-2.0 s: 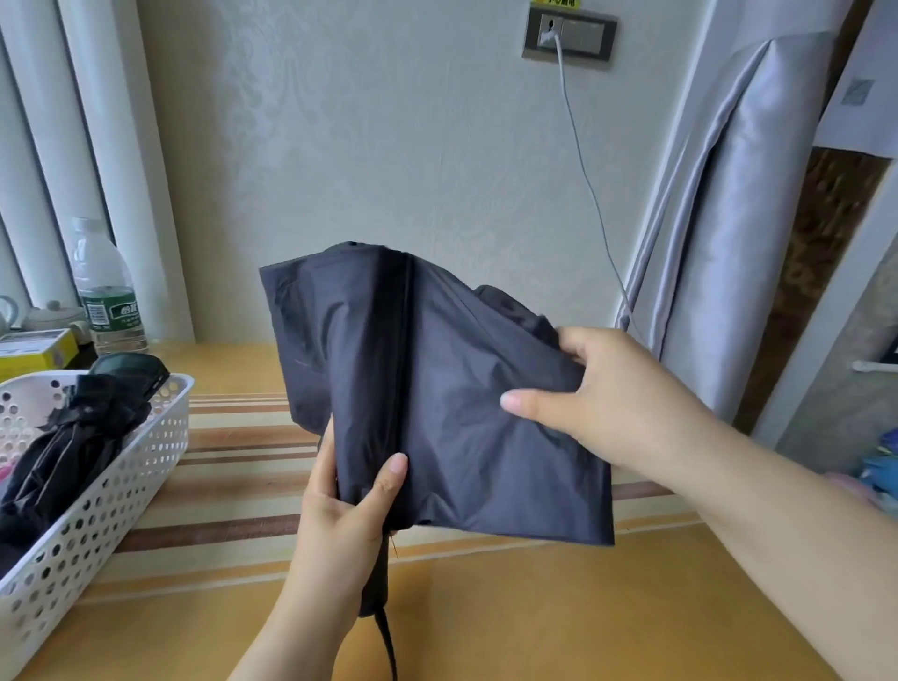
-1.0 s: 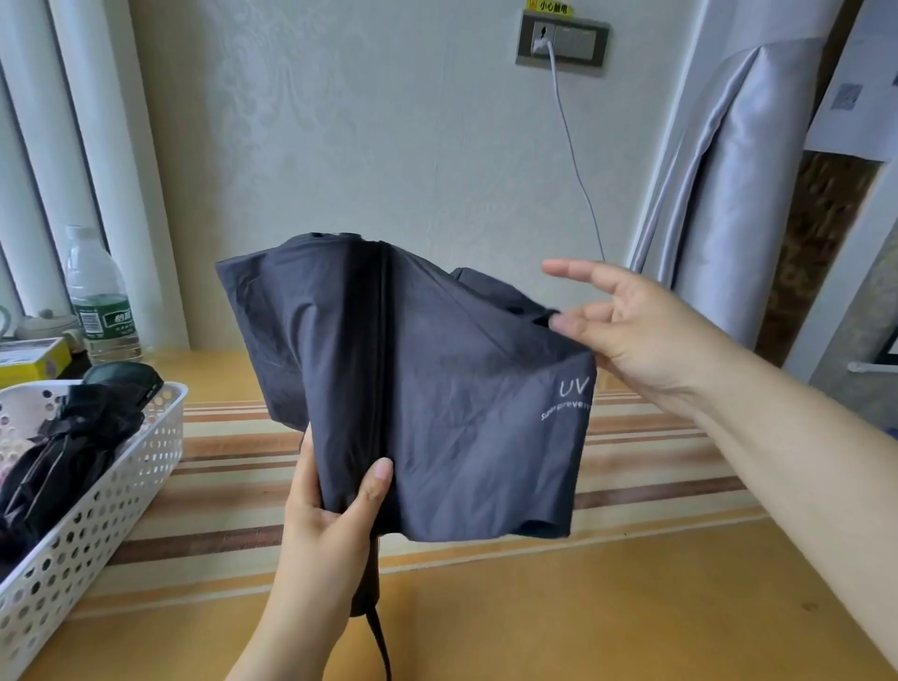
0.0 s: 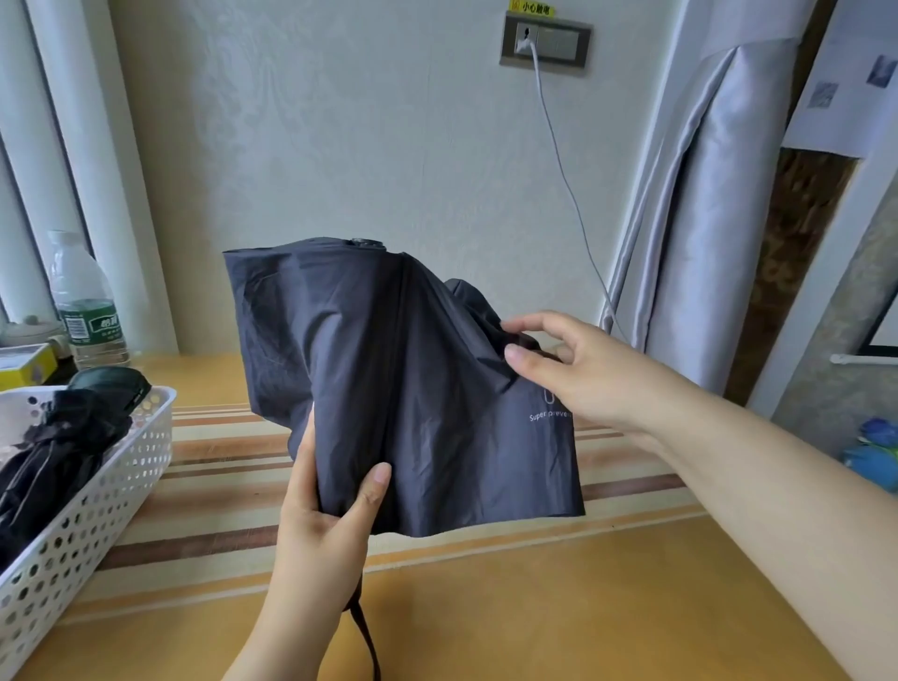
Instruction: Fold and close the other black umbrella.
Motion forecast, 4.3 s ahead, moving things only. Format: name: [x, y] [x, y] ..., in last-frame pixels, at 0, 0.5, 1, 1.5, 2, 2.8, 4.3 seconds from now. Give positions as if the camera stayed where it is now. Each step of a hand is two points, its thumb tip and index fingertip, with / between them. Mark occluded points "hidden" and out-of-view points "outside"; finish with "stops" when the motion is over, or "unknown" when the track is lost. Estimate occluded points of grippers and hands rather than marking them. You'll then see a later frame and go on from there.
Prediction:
black folding umbrella with UV print: [393, 386] [384, 398] [363, 387] [376, 392] [429, 405] [404, 399] [387, 397]
left hand: [397, 463]/[338, 401] [387, 457]/[331, 397] [359, 455]/[308, 399] [379, 453]/[321, 398] [408, 490]/[354, 411] [397, 503]/[374, 442] [379, 492]/[330, 411]
right hand: [498, 345]/[485, 334] [500, 405]/[465, 408] [560, 314]/[534, 336] [537, 388]/[511, 280] [445, 287]/[460, 350] [510, 363]/[481, 317] [516, 356]/[487, 306]

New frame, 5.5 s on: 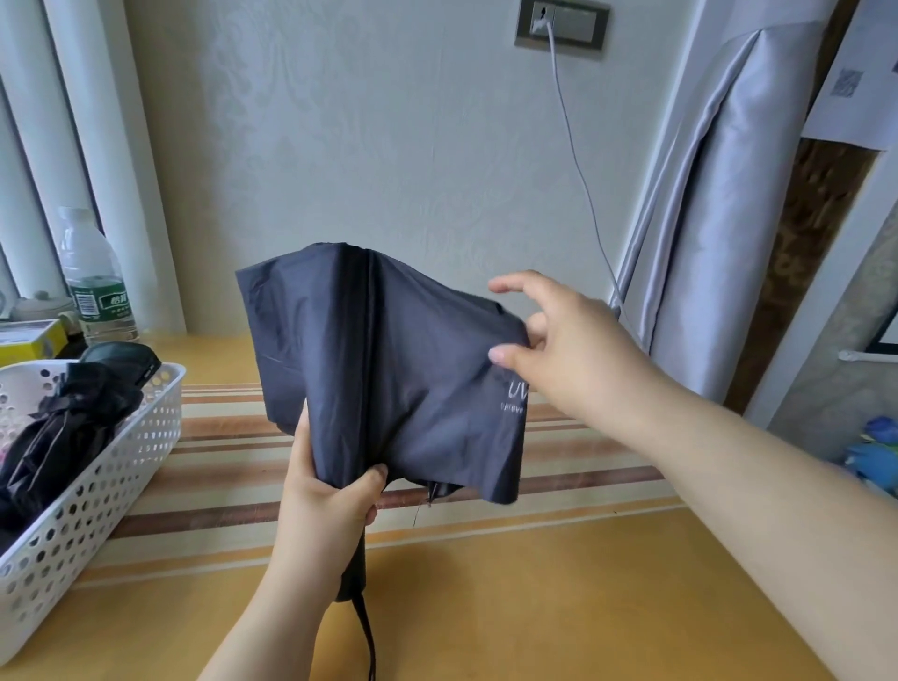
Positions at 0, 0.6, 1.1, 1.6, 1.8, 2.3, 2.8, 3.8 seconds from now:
black folding umbrella with UV print: [379, 372] [401, 387] [435, 398] [428, 396] [423, 391] [418, 397] [430, 415] [428, 395]
left hand: [377, 466]/[334, 395] [391, 473]/[335, 386] [426, 490]/[377, 403] [443, 506]/[392, 421] [436, 508]/[403, 441] [448, 506]/[448, 511] [412, 452]/[445, 523] [437, 498]/[422, 456]
right hand: [484, 348]/[481, 292] [572, 356]/[582, 366] [463, 265]/[451, 341] [478, 299]/[460, 290] [532, 253]/[452, 279] [368, 452]/[341, 421] [414, 384]/[519, 303] [507, 363]/[520, 357]

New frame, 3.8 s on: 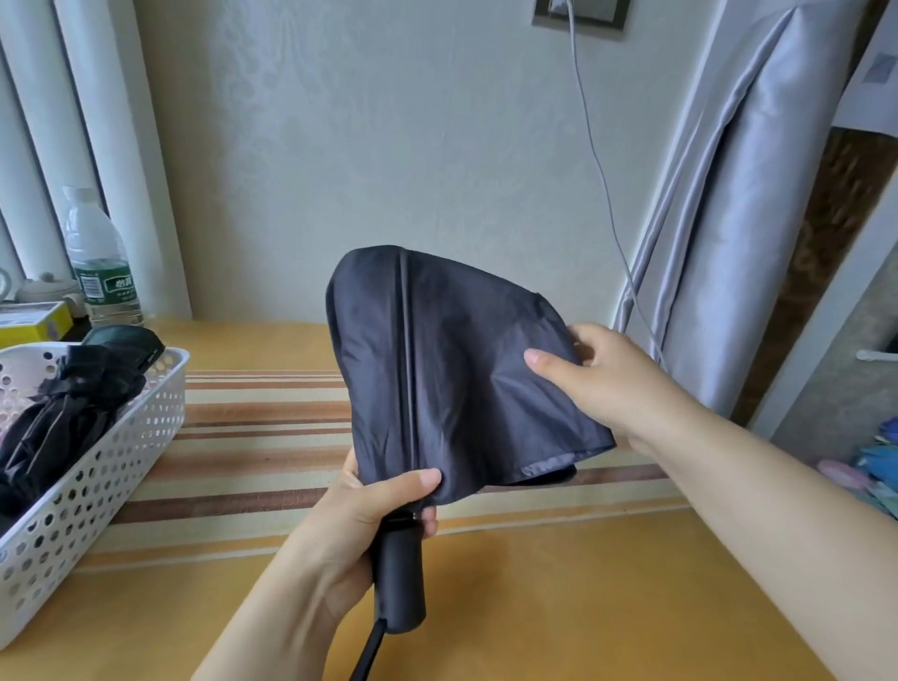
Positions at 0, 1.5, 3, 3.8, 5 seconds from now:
black folding umbrella with UV print: [438, 386] [461, 385] [456, 390] [515, 422] [443, 375]
left hand: [445, 493]/[430, 449] [437, 499]/[409, 437] [439, 500]/[395, 405] [475, 514]/[445, 433] [417, 455]/[388, 428]
right hand: [520, 355]/[533, 349] [585, 323]/[549, 339] [571, 394]/[548, 385] [507, 312]/[495, 281] [590, 321]/[580, 298]

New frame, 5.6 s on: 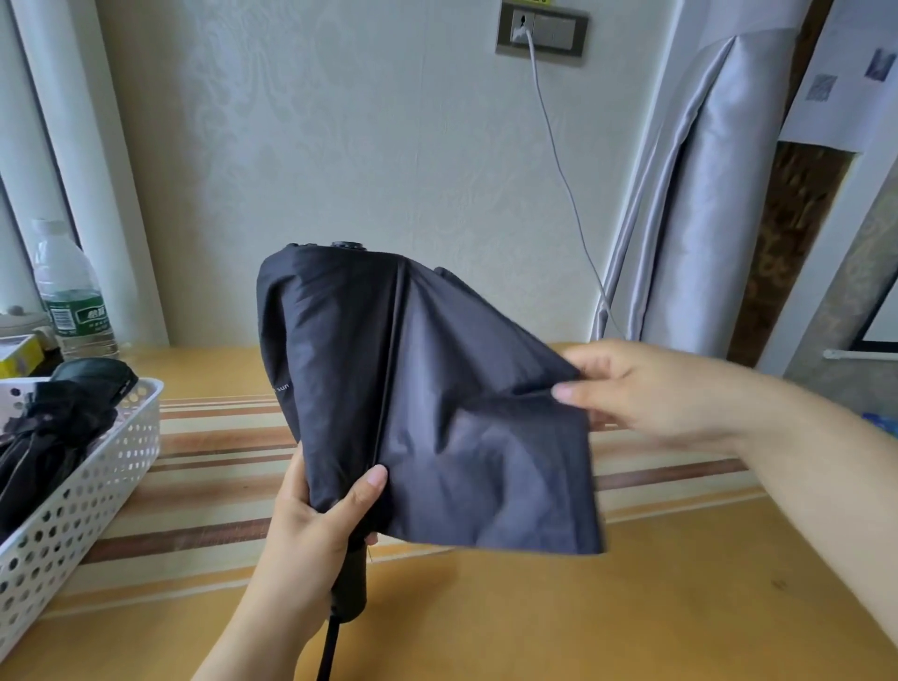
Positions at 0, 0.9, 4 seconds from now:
black folding umbrella with UV print: [410, 400] [390, 392] [378, 422]
left hand: [400, 475]/[366, 448] [407, 474]/[363, 432] [389, 466]/[417, 496]
right hand: [544, 398]/[520, 415] [488, 381]/[484, 393] [364, 405]/[409, 353]

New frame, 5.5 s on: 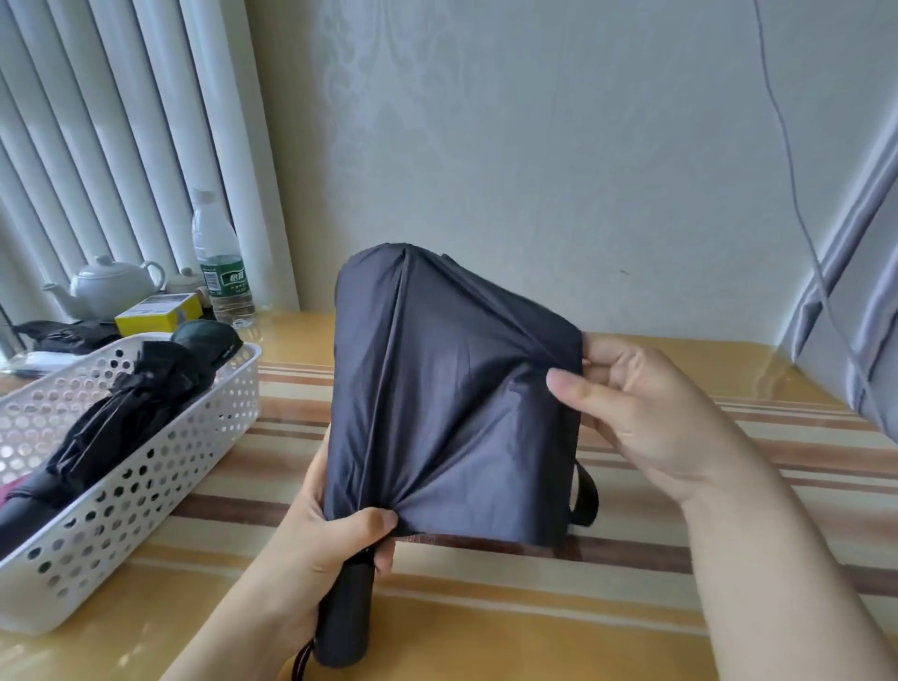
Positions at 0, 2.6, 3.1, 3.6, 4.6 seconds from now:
black folding umbrella with UV print: [435, 407] hidden [347, 396] [440, 398] [435, 405]

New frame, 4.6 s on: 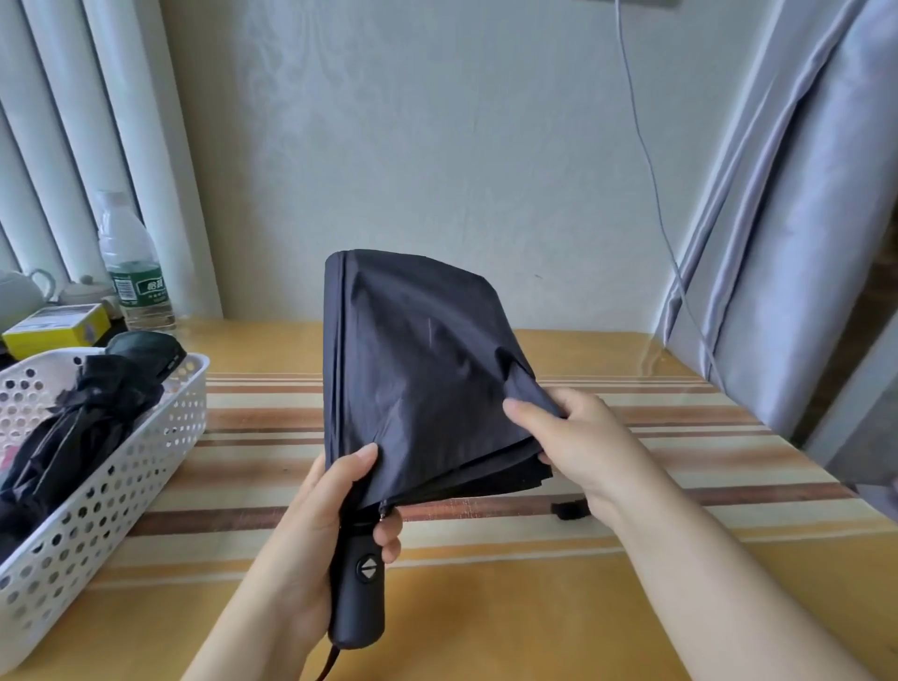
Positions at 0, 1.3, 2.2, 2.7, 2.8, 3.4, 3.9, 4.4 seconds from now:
black folding umbrella with UV print: [414, 393] [465, 400] [450, 395] [454, 392] [435, 389] [412, 365] [435, 392] [417, 406]
left hand: [402, 458]/[387, 458] [428, 469]/[418, 462] [439, 519]/[409, 454] [419, 513]/[393, 435] [412, 505]/[379, 413] [402, 492]/[365, 417] [445, 533]/[414, 437] [396, 448]/[436, 514]
right hand: [497, 394]/[499, 412] [581, 255]/[504, 320] [517, 276]/[509, 298] [522, 312]/[516, 323] [553, 327]/[529, 345] [575, 261]/[581, 320] [539, 267]/[466, 291] [430, 400]/[458, 334]

